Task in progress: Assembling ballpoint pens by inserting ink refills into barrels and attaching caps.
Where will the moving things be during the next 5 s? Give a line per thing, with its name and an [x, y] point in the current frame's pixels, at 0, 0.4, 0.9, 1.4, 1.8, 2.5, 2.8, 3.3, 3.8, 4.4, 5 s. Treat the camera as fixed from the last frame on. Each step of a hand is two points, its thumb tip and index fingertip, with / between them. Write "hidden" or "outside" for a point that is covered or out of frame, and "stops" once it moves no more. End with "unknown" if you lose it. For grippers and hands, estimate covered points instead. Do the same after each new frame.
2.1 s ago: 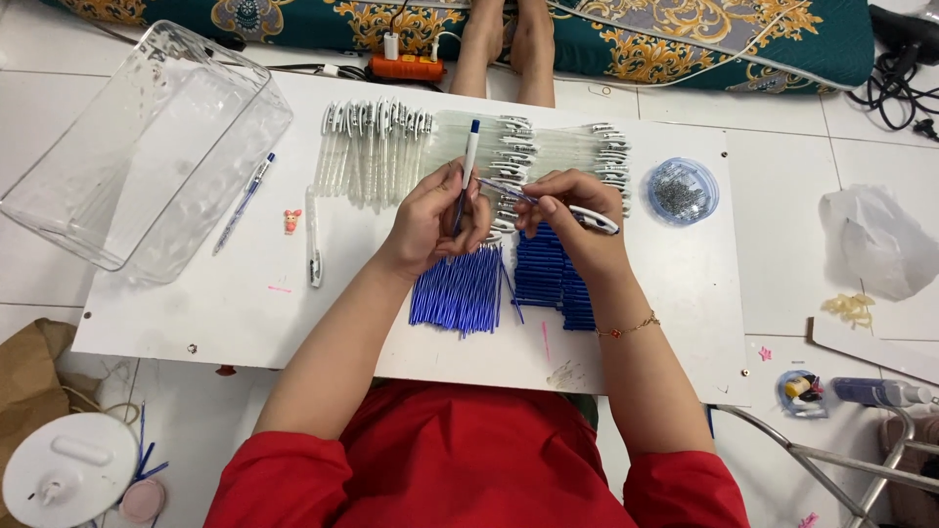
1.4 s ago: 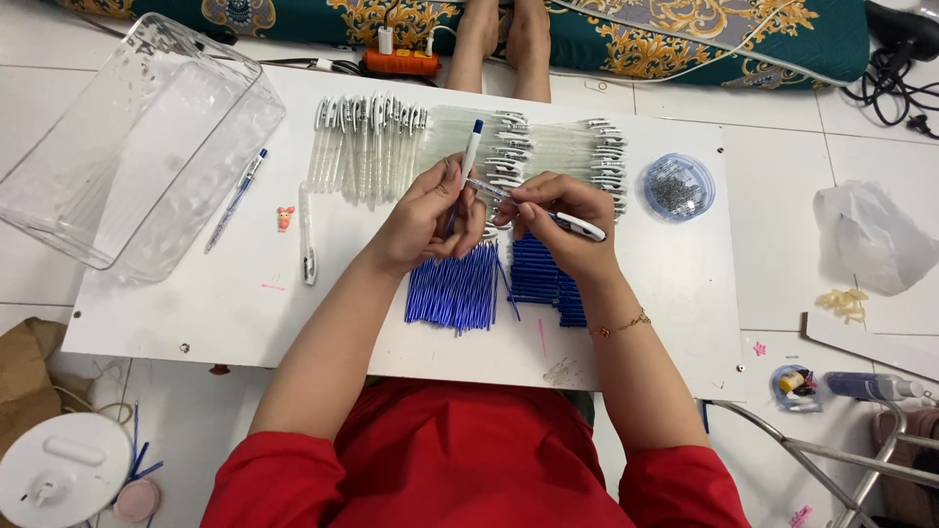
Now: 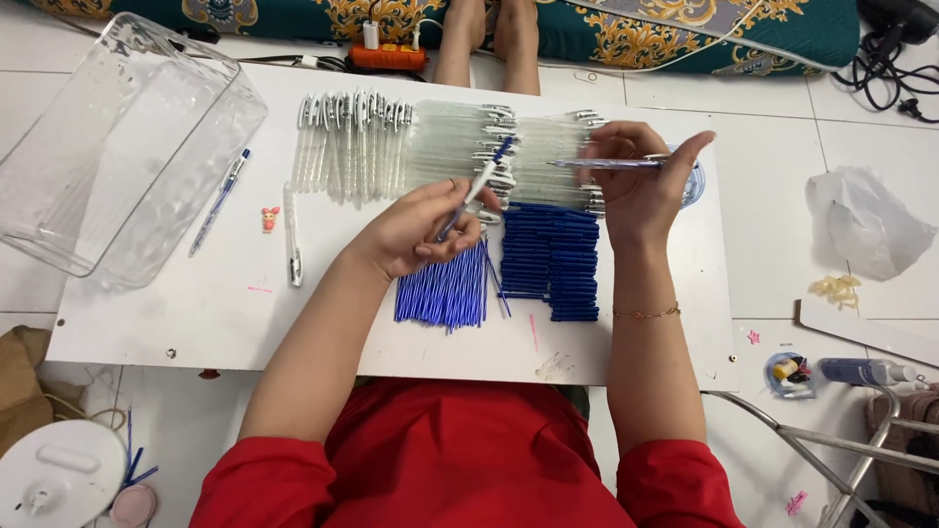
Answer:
clear pen with white clip: [467, 202] [457, 186] [455, 189] [462, 204] [477, 222] [461, 206] [451, 197] [444, 190] [441, 177] stops
assembled blue pen with white clip: [609, 163] [558, 190] [532, 199] [565, 217] [563, 216] [622, 191] [580, 203] [544, 213] [545, 201] [678, 172] [710, 185]
dark blue pen plunger: [503, 148] [480, 133] [474, 126] [496, 145] [522, 172] [593, 176] [561, 204] hidden hidden hidden hidden
left hand: [466, 180]/[496, 194] [450, 163]/[461, 186] [451, 165]/[462, 187] [463, 182]/[469, 207] [478, 201]/[481, 228] [476, 195]/[482, 199] [465, 199]/[471, 190] [478, 187]/[481, 193] [443, 194]/[465, 166] [453, 173]/[459, 160] [451, 176]/[457, 163]
right hand: [714, 134]/[602, 131] [530, 173]/[525, 169] [503, 182]/[505, 173] [583, 176]/[548, 205] [538, 166]/[542, 200] [574, 157]/[589, 185] [556, 217]/[557, 215] [508, 237]/[502, 204] [526, 204]/[523, 200] [659, 186]/[656, 166] [688, 199]/[701, 166]

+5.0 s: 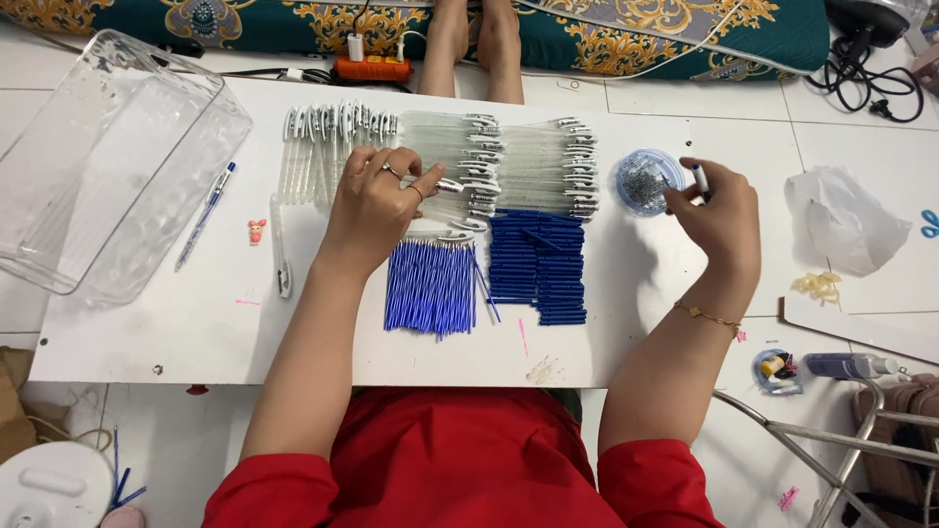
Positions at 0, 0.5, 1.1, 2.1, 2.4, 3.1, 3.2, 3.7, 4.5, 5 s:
clear pen with white clip: [420, 180] [390, 164] [406, 177] hidden hidden hidden hidden hidden hidden hidden
assembled blue pen with white clip: [690, 185] [482, 232] [476, 268] [594, 196] [581, 205] [552, 187] [553, 189] [538, 196] [499, 233] [615, 212]
clear pen with white clip: [204, 217] [204, 217] [204, 217] [210, 208] [232, 210] [463, 163] [467, 166] [459, 172] [447, 180] [475, 204]
dark blue pen plunger: [230, 167] [230, 167] [230, 167] [237, 163] [251, 172] [478, 110] [484, 116] [473, 120] [480, 133] [520, 163]
left hand: [435, 183]/[440, 170] [407, 165]/[410, 152] [421, 181]/[424, 175] [227, 230]/[196, 224] [234, 214]/[211, 207] [453, 167]/[467, 174] [454, 169]/[471, 180] [451, 164]/[474, 186] [453, 178]/[443, 185] [482, 196]/[489, 218]
right hand: [669, 199]/[680, 166] [483, 237]/[479, 228] [470, 277]/[458, 261] [575, 148]/[567, 206] [685, 152]/[575, 175] [545, 174]/[534, 166] [543, 175]/[531, 171] [521, 184]/[515, 180] [482, 207]/[476, 215] [583, 177]/[606, 139]

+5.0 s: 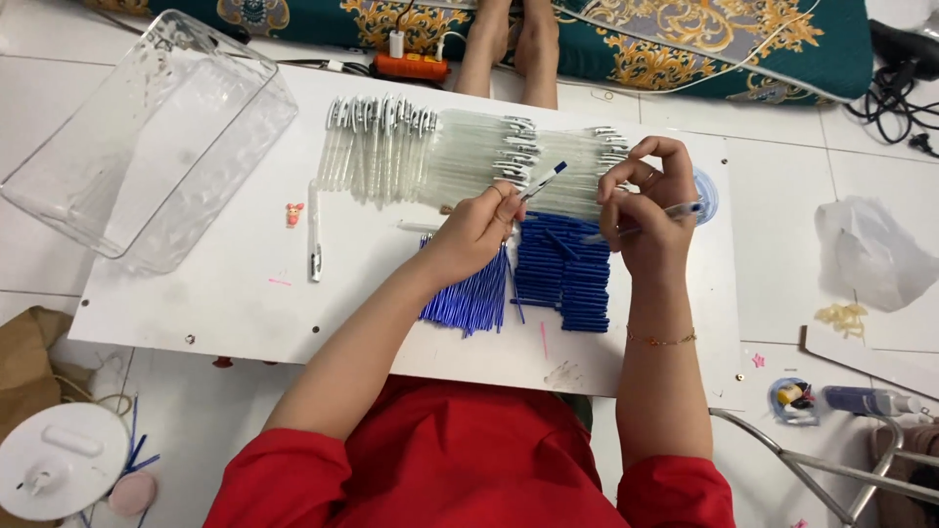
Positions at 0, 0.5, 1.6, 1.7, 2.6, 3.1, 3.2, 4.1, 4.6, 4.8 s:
assembled blue pen with white clip: [648, 223] [627, 209] [563, 211] [559, 217] [638, 216] [665, 206] [672, 210] [569, 211] [713, 222] [715, 218]
clear pen with white clip: [514, 202] [527, 223] [486, 191] [483, 192] [504, 203] [508, 216] [503, 210] [484, 187] [476, 179] [481, 179]
dark blue pen plunger: [559, 167] [581, 203] [526, 140] [519, 143] [558, 158] [613, 177] [602, 190] hidden hidden hidden
left hand: [517, 197]/[521, 220] [528, 214]/[528, 243] [490, 181]/[500, 207] [484, 184]/[492, 210] [510, 197]/[518, 222] [512, 211]/[521, 234] [508, 207]/[515, 220] [500, 183]/[514, 183] stops
right hand: [620, 187]/[646, 151] [594, 164]/[598, 231] [539, 195]/[544, 186] [534, 197]/[539, 192] [650, 157]/[635, 148] [643, 158]/[628, 164] [611, 185]/[616, 183] [561, 221]/[554, 207] [695, 225]/[704, 224] [691, 219]/[703, 224]

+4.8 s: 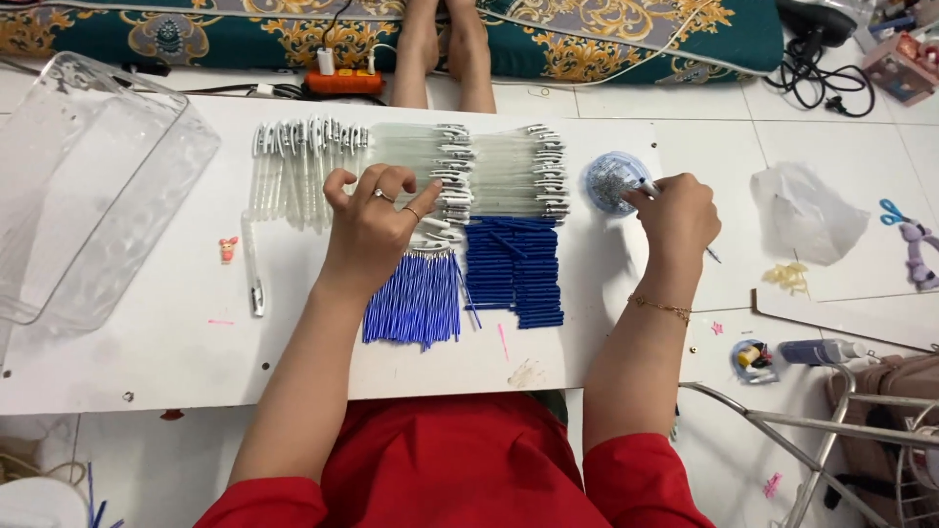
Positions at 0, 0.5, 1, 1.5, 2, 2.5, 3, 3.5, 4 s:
assembled blue pen with white clip: [653, 195] [601, 177] [450, 284] [451, 261] [478, 234] [546, 176] [626, 152] [606, 161] [536, 201]
clear pen with white clip: [406, 191] [389, 180] [381, 187] [387, 181] [403, 187] hidden hidden hidden hidden
left hand: [432, 194]/[442, 186] [399, 182]/[407, 175] [386, 182]/[393, 179] [397, 181]/[402, 180] [418, 190]/[412, 167] [430, 209]/[424, 170] [422, 209]/[420, 176] [427, 211]/[427, 175] [475, 224]/[471, 202]
right hand: [631, 198]/[643, 202] [578, 160]/[589, 164] [414, 265]/[436, 277] [435, 249]/[460, 269] [458, 218]/[482, 238] [515, 165]/[536, 183] [615, 133]/[618, 167] [590, 155]/[604, 167] [550, 149]/[536, 168]

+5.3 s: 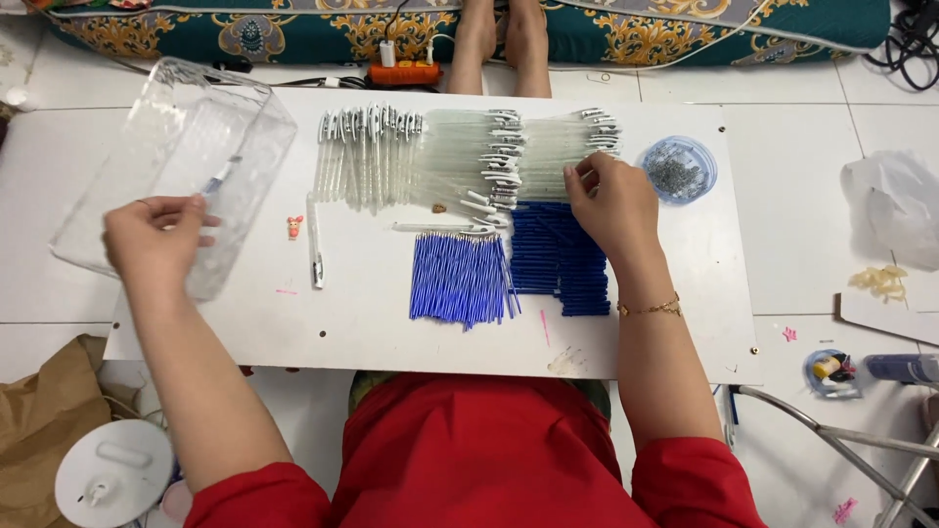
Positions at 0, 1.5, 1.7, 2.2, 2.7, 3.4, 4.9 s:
assembled blue pen with white clip: [208, 191] [241, 248] stops
clear plastic bin: [176, 173] [185, 205] stops
empty clear pen barrel: [314, 242] [314, 242] [314, 242] [316, 246] [345, 235] [473, 205] [390, 171]
blue ink refill: [511, 282] [511, 282] [511, 282] [511, 282] [535, 238] [580, 160] [746, 154]
left hand: [198, 208]/[197, 215] [250, 260]/[214, 241] [235, 242]/[203, 212] [320, 269]/[333, 263] [373, 225]/[357, 230] [491, 197]/[491, 188] [402, 160]/[397, 147]
right hand: [572, 174]/[581, 180] [567, 175]/[581, 178] [567, 179]/[576, 182] [516, 275]/[490, 265] [500, 280]/[493, 280] [583, 156]/[582, 154] [717, 167]/[737, 155]

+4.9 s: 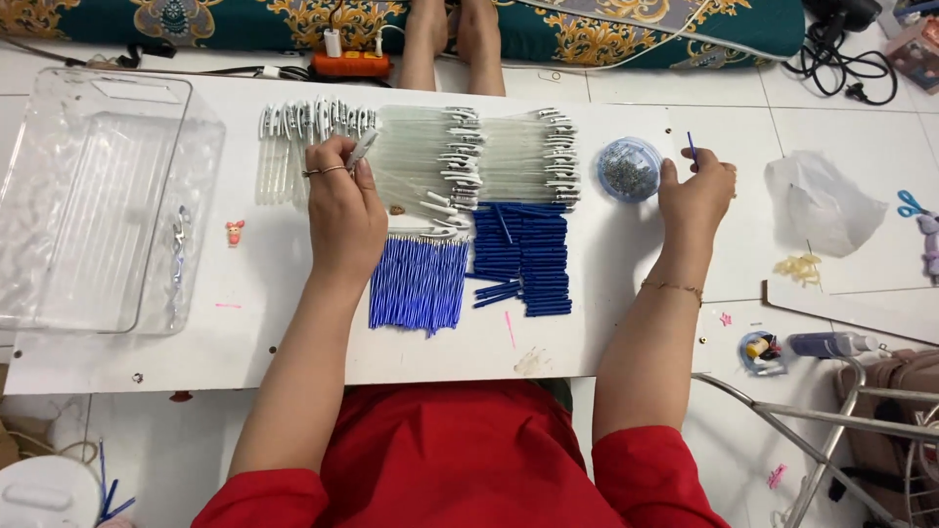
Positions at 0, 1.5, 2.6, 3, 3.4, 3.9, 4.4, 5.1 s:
empty clear pen barrel: [346, 170] [229, 304] [351, 132] [336, 148] [353, 152] [345, 153] [390, 178] [397, 179]
blue ink refill: [693, 153] hidden [399, 261] [401, 255] [398, 258] [423, 238] [503, 184] [538, 175]
round blue dish of springs: [628, 170] [331, 278] [361, 270] stops
left hand: [359, 159]/[352, 145] [239, 300]/[231, 286] [363, 140]/[366, 118] [348, 148]/[351, 134] [365, 149]/[361, 135] [362, 148]/[360, 146] [412, 175]/[410, 171] [422, 179]/[417, 170]
right hand: [667, 164]/[685, 153] [355, 326]/[334, 253] [395, 270]/[382, 260] [398, 261]/[371, 235] [403, 254]/[391, 251] [399, 233]/[396, 232] [462, 166]/[462, 163] [548, 128]/[484, 123]

